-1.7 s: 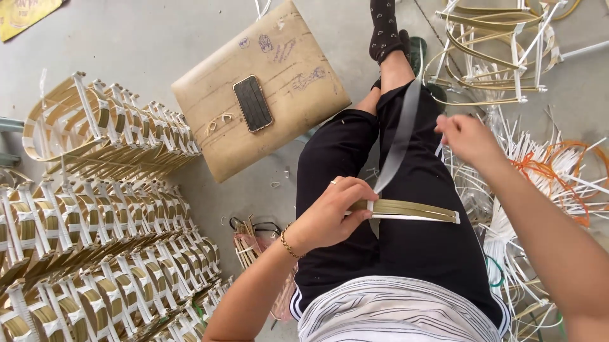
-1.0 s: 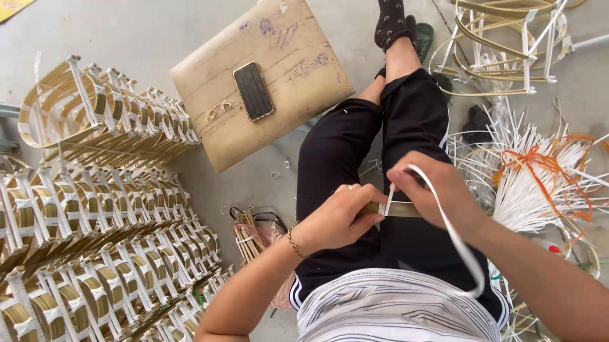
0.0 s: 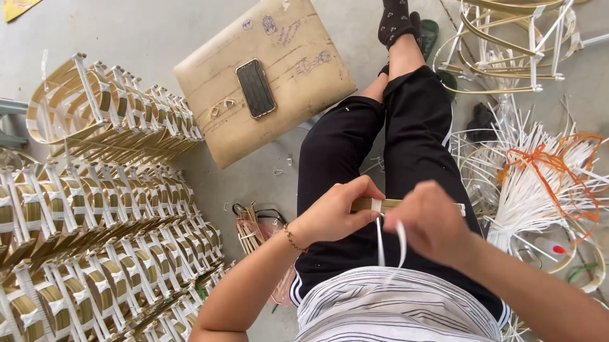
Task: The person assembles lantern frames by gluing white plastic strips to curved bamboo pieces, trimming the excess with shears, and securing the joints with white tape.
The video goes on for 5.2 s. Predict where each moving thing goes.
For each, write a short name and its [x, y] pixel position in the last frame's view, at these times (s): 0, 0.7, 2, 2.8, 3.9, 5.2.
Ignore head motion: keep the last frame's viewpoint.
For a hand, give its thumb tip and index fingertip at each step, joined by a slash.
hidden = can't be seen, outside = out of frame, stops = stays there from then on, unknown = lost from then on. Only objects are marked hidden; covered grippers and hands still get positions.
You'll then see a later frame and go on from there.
curved bamboo frame with white crossbar: [388, 205] [411, 197] [418, 166] [407, 163] [412, 165] [397, 165]
white plastic strip: [400, 237] [377, 95] [428, 168] [461, 170] [462, 175] [438, 221]
left hand: [377, 216]/[377, 199] [368, 194]/[383, 181] [361, 194]/[373, 202] [367, 195]/[381, 204] [375, 197]/[388, 203] [367, 195]/[383, 204]
right hand: [391, 223]/[392, 219] [389, 162]/[387, 172] [387, 185]/[388, 178] [379, 198]/[379, 182] [389, 197]/[387, 185] [379, 207]/[377, 199]

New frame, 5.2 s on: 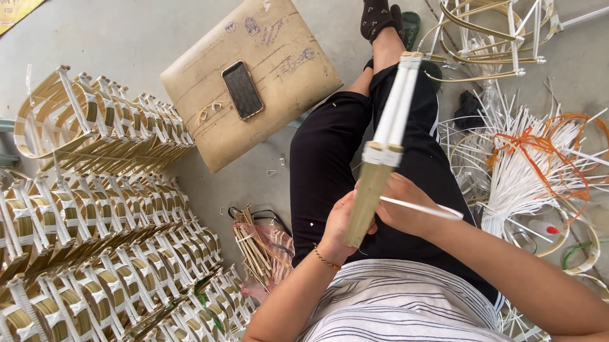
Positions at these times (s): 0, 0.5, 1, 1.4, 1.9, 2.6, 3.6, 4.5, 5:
curved bamboo frame with white crossbar: [383, 157] [378, 161] [356, 158] [361, 159] [357, 161] [379, 162] [345, 164] [347, 137] [328, 137]
white plastic strip: [423, 209] [445, 179] [452, 170] [440, 200] [422, 164] [407, 153] [397, 154] [377, 232] [385, 259]
left hand: [356, 189]/[371, 197] [365, 193]/[372, 199] [364, 188]/[376, 195] [363, 183]/[378, 196] [365, 184]/[381, 196] [369, 194]/[378, 202] [362, 192]/[376, 202] [350, 177]/[361, 182] [356, 176]/[365, 180]
right hand: [365, 200]/[363, 192] [372, 198]/[370, 188] [412, 167]/[402, 167] [389, 185]/[382, 179] [382, 183]/[384, 175] [387, 183]/[386, 184] [386, 198]/[383, 201] [444, 340]/outside [379, 241]/[377, 235]

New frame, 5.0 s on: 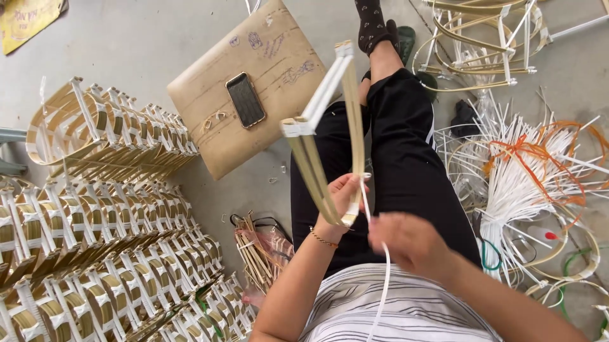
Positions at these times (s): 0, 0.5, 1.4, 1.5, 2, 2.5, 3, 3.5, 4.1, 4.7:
curved bamboo frame with white crossbar: [328, 138] [333, 126] [375, 152] [373, 158] [372, 152] [383, 157] [364, 138] [432, 186] [486, 196] [460, 167]
white plastic strip: [384, 256] [377, 239] [453, 249] [457, 247] [446, 251] [457, 251] hidden hidden hidden hidden
green-handled shears: [487, 251] [487, 251] [478, 243] [487, 247] [497, 233] [499, 239] [490, 237] [480, 232] stops
glue bottle with red nozzle: [543, 235] [543, 235] [543, 235] [543, 235] [543, 235] [543, 235] [543, 235] [530, 246] [567, 238] [519, 214]
left hand: [356, 175]/[365, 180] [366, 166]/[372, 173] [425, 182]/[432, 184] [426, 182]/[433, 185] [438, 191]/[445, 195] [443, 199]/[448, 204] [415, 182]/[422, 178] [437, 210]/[433, 209] [435, 211]/[447, 193] [433, 205]/[438, 208]
right hand: [379, 239]/[376, 233] [393, 268]/[397, 265] [463, 266]/[477, 244] [467, 267]/[483, 252] [455, 254]/[470, 220] [454, 254]/[465, 223] [464, 262]/[478, 247] [515, 239]/[543, 242] [551, 245]/[580, 244] [507, 222]/[510, 213]

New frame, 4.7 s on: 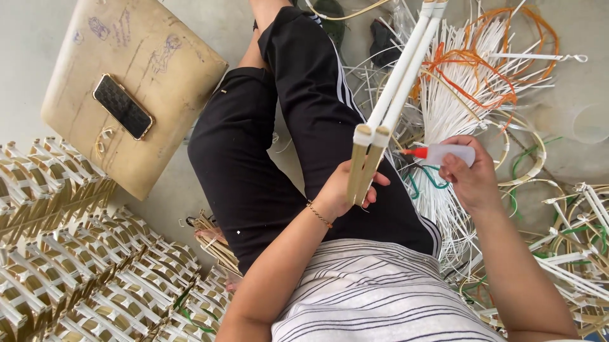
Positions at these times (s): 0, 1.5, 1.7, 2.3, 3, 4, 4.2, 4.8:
curved bamboo frame with white crossbar: [385, 114] [407, 106] [448, 88] [452, 103] [419, 122] [411, 100] [384, 79] outside
glue bottle with red nozzle: [445, 155] [443, 152] [549, 144] [592, 167] [538, 188] [552, 147] [517, 154] [487, 155]
left hand: [370, 166]/[379, 165] [375, 164]/[384, 160] [351, 126]/[356, 111] [426, 159]/[431, 102] [429, 168]/[447, 118] [397, 126]/[403, 70] [347, 94]/[321, 31] outside
right hand: [449, 157]/[451, 144] [429, 158]/[444, 146] [573, 154]/[553, 143] outside/[590, 158] [504, 181]/[551, 163] [538, 158]/[554, 144] [498, 155]/[516, 151] [473, 162]/[502, 156]

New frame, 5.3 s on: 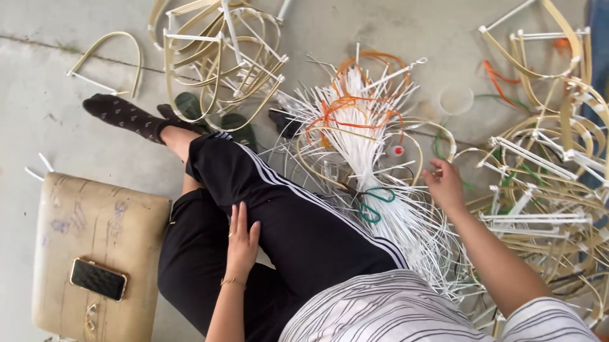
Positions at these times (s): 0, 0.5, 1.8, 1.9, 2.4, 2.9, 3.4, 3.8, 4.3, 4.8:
curved bamboo frame with white crossbar: hidden [571, 118] outside [542, 83] [268, 209] [209, 198] [212, 220] [214, 229] [226, 280] [170, 262]
left hand: [257, 223]/[242, 204] [238, 221]/[225, 211] [242, 222]/[236, 213] [255, 216]/[250, 204] [246, 252]/[242, 232] [202, 269]/[206, 244] [265, 266]/[249, 260] [244, 298]/[222, 288] [202, 305]/[187, 279] [88, 322]/[111, 303]
right hand: [422, 172]/[431, 162] [551, 145]/[558, 138] outside outside/[593, 181] [348, 231]/[354, 246] [279, 210]/[270, 176] [235, 241]/[222, 232] [259, 264]/[246, 257] [280, 274]/[258, 262] [403, 197]/[405, 193]

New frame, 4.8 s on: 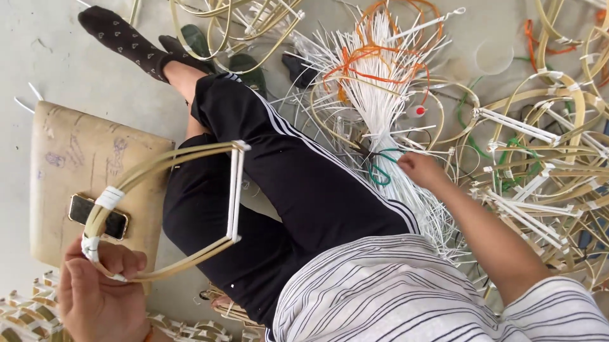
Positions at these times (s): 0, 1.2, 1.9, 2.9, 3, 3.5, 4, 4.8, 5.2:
green-handled shears: [373, 158] [308, 223] [266, 264] [267, 263] [271, 259] [270, 259] [267, 266] [277, 282] [306, 268]
curved bamboo frame with white crossbar: [162, 209] [173, 219] [180, 257] [187, 252] [186, 255] [169, 255] [169, 256] [160, 260] [145, 285]
left hand: [71, 265]/[95, 247] [141, 225]/[147, 192] [164, 265]/[166, 226] [179, 264]/[180, 228] [174, 266]/[175, 230] [160, 262]/[178, 219] [184, 280]/[213, 233] [204, 300]/[226, 242] [198, 337]/[217, 267]
right hand: [401, 164]/[402, 160] [317, 241]/[308, 214] [281, 258]/[289, 267] [282, 258]/[300, 264] [285, 255]/[306, 256] [287, 249]/[284, 261] [281, 265]/[281, 267] [292, 287]/[303, 282] [311, 277]/[342, 260]

